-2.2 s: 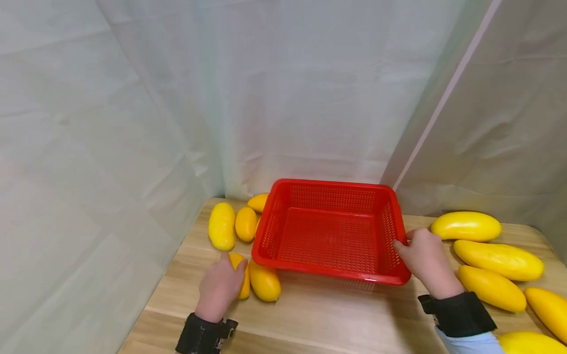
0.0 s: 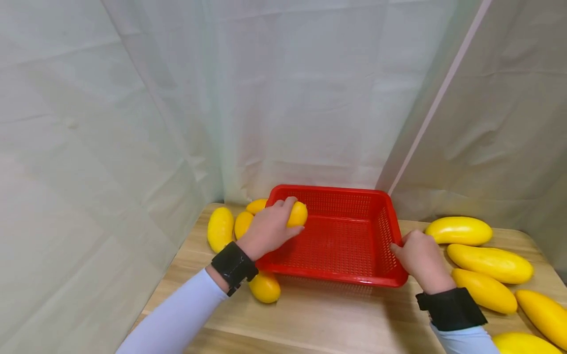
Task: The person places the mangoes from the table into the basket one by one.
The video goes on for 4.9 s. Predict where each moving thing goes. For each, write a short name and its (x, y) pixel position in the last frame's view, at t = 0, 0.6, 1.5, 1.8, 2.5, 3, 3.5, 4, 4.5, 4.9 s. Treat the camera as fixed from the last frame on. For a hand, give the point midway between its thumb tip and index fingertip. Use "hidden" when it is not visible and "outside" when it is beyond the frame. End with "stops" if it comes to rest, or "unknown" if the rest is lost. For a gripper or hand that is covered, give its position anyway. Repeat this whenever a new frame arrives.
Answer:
small orange-yellow mango: (292, 215) (298, 246) (299, 256) (298, 256) (294, 254) stops
small orange-yellow mango: (264, 286) (264, 286) (264, 286) (264, 286) (264, 286) (264, 286) (264, 286) (266, 287) (261, 288) (252, 277)
left hand: (290, 216) (296, 248) (297, 259) (296, 258) (284, 237) (248, 248) (244, 261) (252, 262) (250, 269) (246, 279)

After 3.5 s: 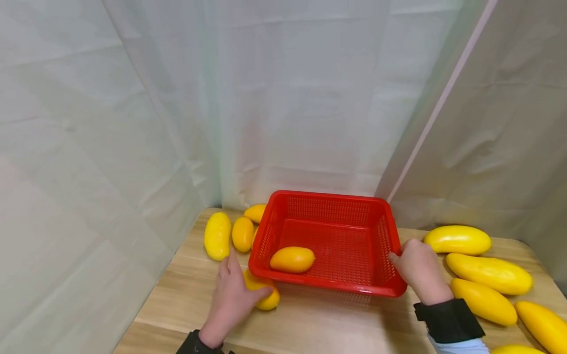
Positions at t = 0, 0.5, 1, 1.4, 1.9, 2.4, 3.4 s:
small orange-yellow mango: (261, 291) (264, 295) (259, 296) (249, 284) (234, 272) (224, 241) (294, 200)
left hand: (242, 267) (249, 268) (247, 276) (242, 286) (226, 273) (213, 239) (289, 201)

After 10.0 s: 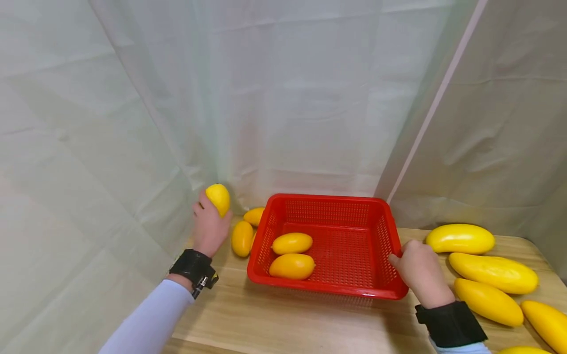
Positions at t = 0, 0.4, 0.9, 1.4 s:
long bright yellow mango: (215, 207) (243, 193) (284, 195) (295, 203)
left hand: (206, 201) (236, 187) (280, 191) (293, 201)

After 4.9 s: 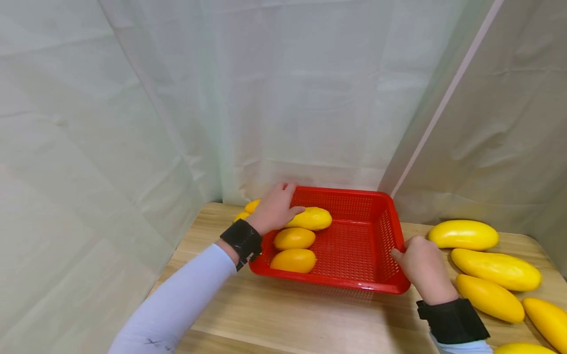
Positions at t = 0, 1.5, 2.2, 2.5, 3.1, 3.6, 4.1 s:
plump orange-yellow mango: (241, 219) (244, 228) (237, 227) (235, 228) (238, 210) (262, 202) (299, 206)
left hand: (291, 197) (236, 221) (228, 228) (224, 229) (231, 213) (253, 201) (290, 205)

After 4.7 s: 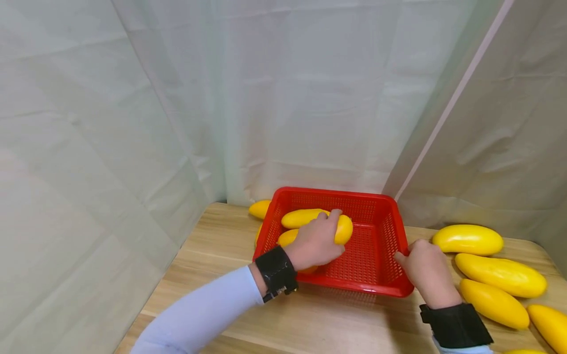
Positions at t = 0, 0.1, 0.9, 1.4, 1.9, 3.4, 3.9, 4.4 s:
plump orange-yellow mango: (340, 230) (345, 235) (347, 266) (346, 266) (344, 267) (338, 264) stops
small orange-yellow mango: (258, 235) (258, 235) (258, 235) (258, 235) (258, 235) hidden hidden (254, 246)
left hand: (333, 231) (339, 236) (343, 263) (339, 265) (336, 268) (254, 218) (257, 223) (258, 228)

